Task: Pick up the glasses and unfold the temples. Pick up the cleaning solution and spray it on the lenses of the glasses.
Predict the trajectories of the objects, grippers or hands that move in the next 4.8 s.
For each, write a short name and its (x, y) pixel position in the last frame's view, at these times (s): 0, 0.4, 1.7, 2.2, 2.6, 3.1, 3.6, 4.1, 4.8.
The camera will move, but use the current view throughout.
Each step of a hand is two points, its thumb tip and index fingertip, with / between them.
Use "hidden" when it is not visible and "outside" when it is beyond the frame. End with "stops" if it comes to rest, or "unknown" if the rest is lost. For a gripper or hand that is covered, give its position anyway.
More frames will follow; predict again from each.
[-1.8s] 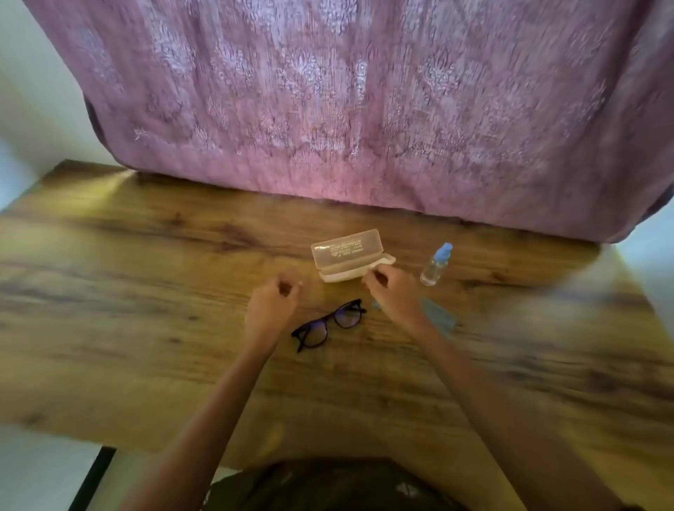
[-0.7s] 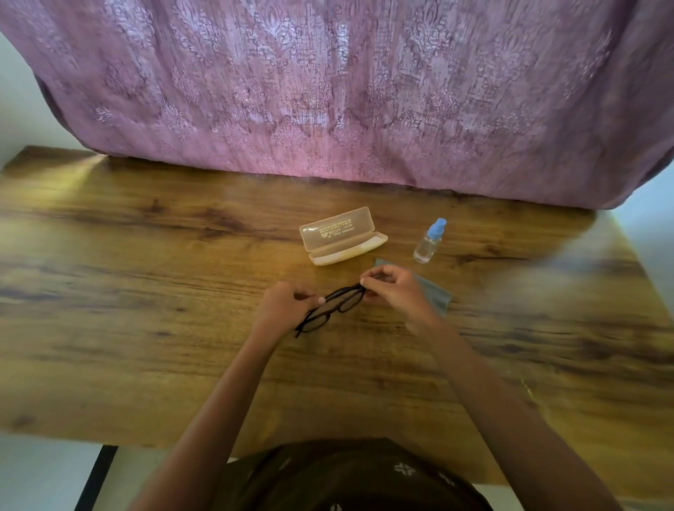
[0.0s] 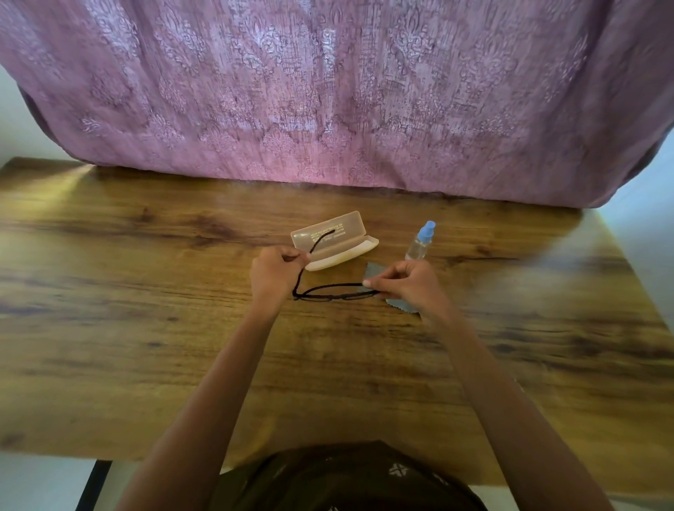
black-framed glasses: (337, 295) (339, 294) (346, 279) (361, 263) (369, 241) (363, 241) stops
small spray bottle with blue top: (420, 243) (420, 243) (420, 243) (420, 243) (420, 243) (425, 237) (423, 229) (405, 241) (376, 256)
left hand: (309, 252)/(306, 252) (300, 246)/(296, 247) (305, 264)/(309, 251) (311, 271)/(319, 255) (312, 252)/(315, 237) (318, 264)/(317, 246) (318, 268)/(317, 251) stops
right hand: (365, 285)/(375, 284) (368, 291)/(373, 288) (387, 253)/(388, 246) (393, 236)/(391, 238) (408, 224)/(398, 236) (415, 253)/(436, 234) (408, 242)/(429, 213) (394, 266)/(401, 224) (350, 279)/(355, 233)

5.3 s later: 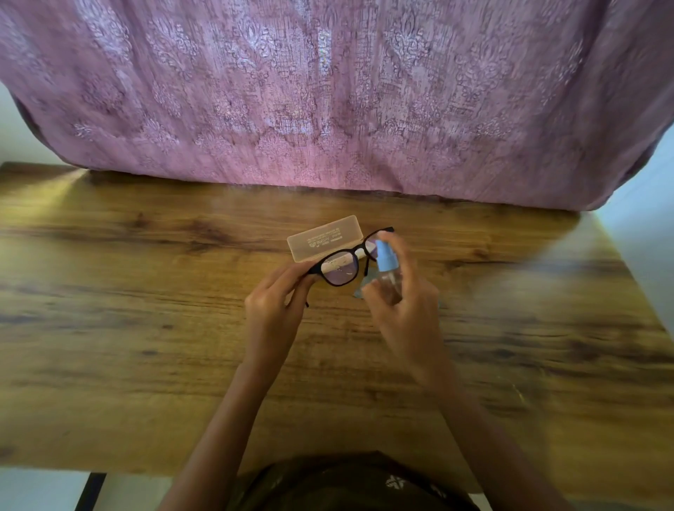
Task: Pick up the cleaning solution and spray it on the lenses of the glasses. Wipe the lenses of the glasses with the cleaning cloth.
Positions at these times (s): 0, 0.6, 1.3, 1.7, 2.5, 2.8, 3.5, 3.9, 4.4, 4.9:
small spray bottle with blue top: (390, 271) (405, 262) (411, 264) (430, 244) (424, 250) (423, 254) stops
gray cleaning cloth: (371, 286) (371, 286) (371, 286) (371, 286) (371, 286) (371, 286) (392, 294) (388, 283) (364, 282) (363, 282)
right hand: (371, 276)/(378, 229) (387, 268)/(392, 230) (387, 266)/(401, 230) (421, 243)/(438, 208) (410, 254)/(419, 249) (402, 265)/(422, 250) (403, 298)/(414, 293) (380, 276)/(386, 264) (364, 283)/(365, 257) (373, 281)/(369, 255)

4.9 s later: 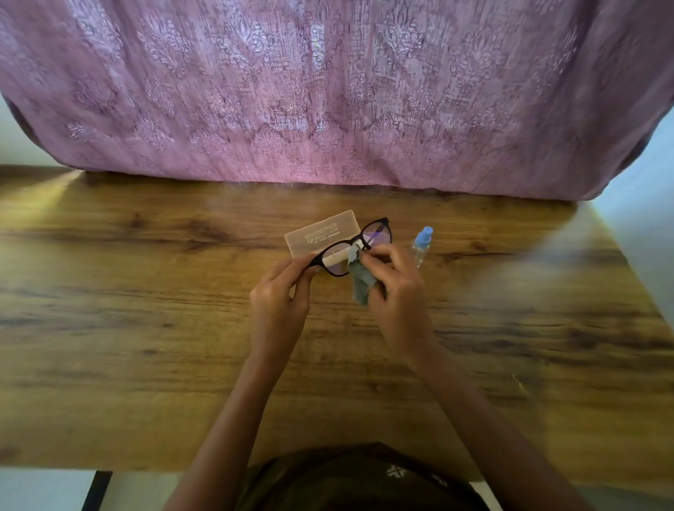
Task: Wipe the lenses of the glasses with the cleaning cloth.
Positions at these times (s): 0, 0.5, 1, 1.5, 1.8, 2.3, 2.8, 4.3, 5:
gray cleaning cloth: (361, 275) (348, 278) (348, 280) (355, 269) (354, 268) (350, 268) (358, 274) (369, 266) (369, 264)
right hand: (372, 275)/(366, 249) (345, 277)/(345, 249) (351, 281)/(348, 253) (359, 272)/(355, 244) (358, 270)/(355, 240) (354, 271)/(350, 239) (358, 280)/(357, 253) (362, 268)/(364, 240) (365, 264)/(366, 236)

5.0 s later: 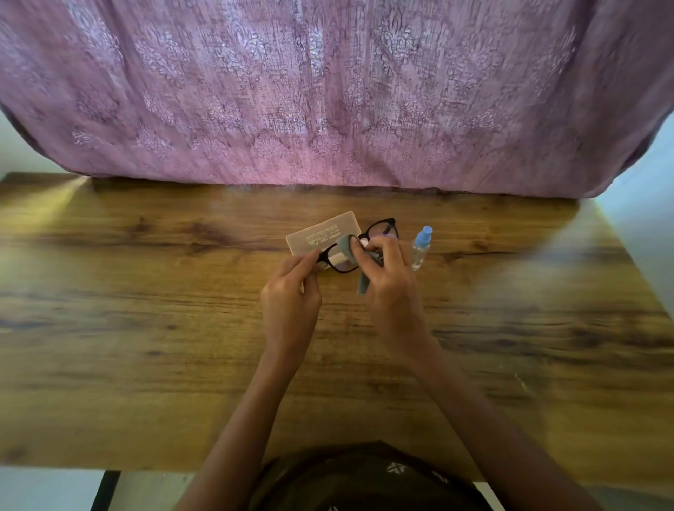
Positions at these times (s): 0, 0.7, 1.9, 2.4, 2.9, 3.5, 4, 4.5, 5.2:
gray cleaning cloth: (360, 262) (354, 271) (359, 266) (356, 268) (343, 266) (343, 266) (363, 269) (363, 270) (357, 262)
right hand: (365, 265)/(365, 237) (358, 276)/(357, 252) (364, 271)/(362, 244) (362, 275)/(359, 247) (343, 274)/(341, 248) (342, 273)/(340, 249) (368, 276)/(365, 252) (363, 281)/(362, 253) (359, 266)/(360, 240)

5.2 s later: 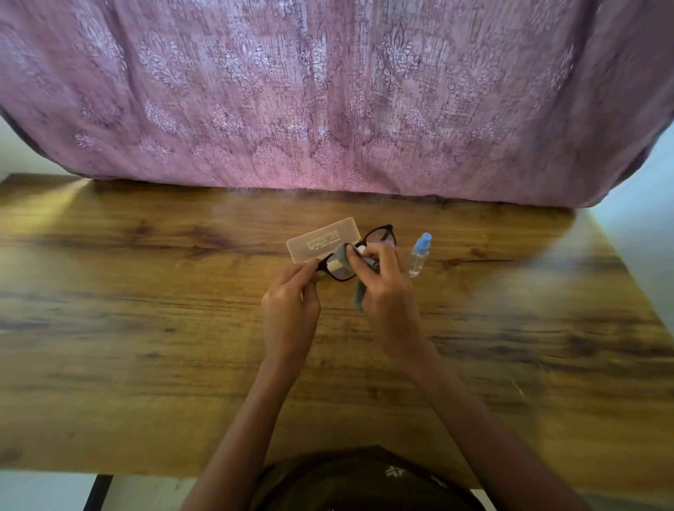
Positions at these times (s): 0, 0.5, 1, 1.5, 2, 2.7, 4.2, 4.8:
black-framed glasses: (360, 247) (356, 245) (354, 246) (349, 248) (350, 259) (348, 266) stops
gray cleaning cloth: (357, 268) (355, 272) (351, 275) (403, 265) (393, 266) (382, 267) stops
left hand: (315, 276)/(317, 258) (310, 273)/(313, 256) (307, 275)/(311, 259) (302, 275)/(305, 258) (303, 286)/(306, 268) (346, 254)/(353, 273) stops
right hand: (359, 272)/(361, 245) (357, 277)/(358, 255) (354, 285)/(354, 258) (423, 265)/(413, 235) (389, 245)/(390, 243) (393, 264)/(384, 242) (368, 275)/(363, 249) (374, 270)/(366, 245)

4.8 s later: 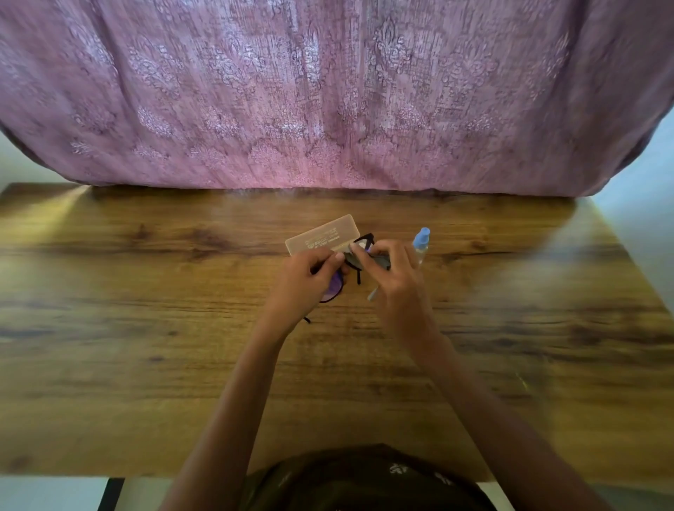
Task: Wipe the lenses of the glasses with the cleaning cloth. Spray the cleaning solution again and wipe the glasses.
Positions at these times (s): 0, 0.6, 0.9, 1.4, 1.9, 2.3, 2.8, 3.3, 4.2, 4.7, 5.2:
black-framed glasses: (344, 266) (340, 261) (337, 260) (342, 264) (342, 265) (340, 264) (338, 263) (338, 263) (334, 254) (327, 262) (329, 273)
gray cleaning cloth: (378, 263) (378, 275) (386, 264) (372, 263) (371, 267) (388, 260) (386, 267) (381, 267) (400, 270) (384, 288) (384, 288)
left hand: (341, 252)/(348, 272) (335, 248)/(343, 269) (332, 247)/(342, 267) (339, 251)/(345, 271) (338, 251)/(344, 271) (336, 250)/(344, 271) (333, 250)/(342, 270) (333, 249)/(340, 271) (324, 246)/(338, 265) (316, 257)/(332, 271) (314, 261)/(312, 248)
right hand: (373, 266)/(364, 242) (373, 274)/(364, 252) (383, 264)/(374, 241) (366, 262)/(358, 241) (362, 265)/(356, 246) (386, 259)/(375, 239) (381, 268)/(373, 245) (377, 269)/(368, 243) (416, 273)/(405, 253) (396, 218)/(370, 227) (342, 230)/(339, 235)

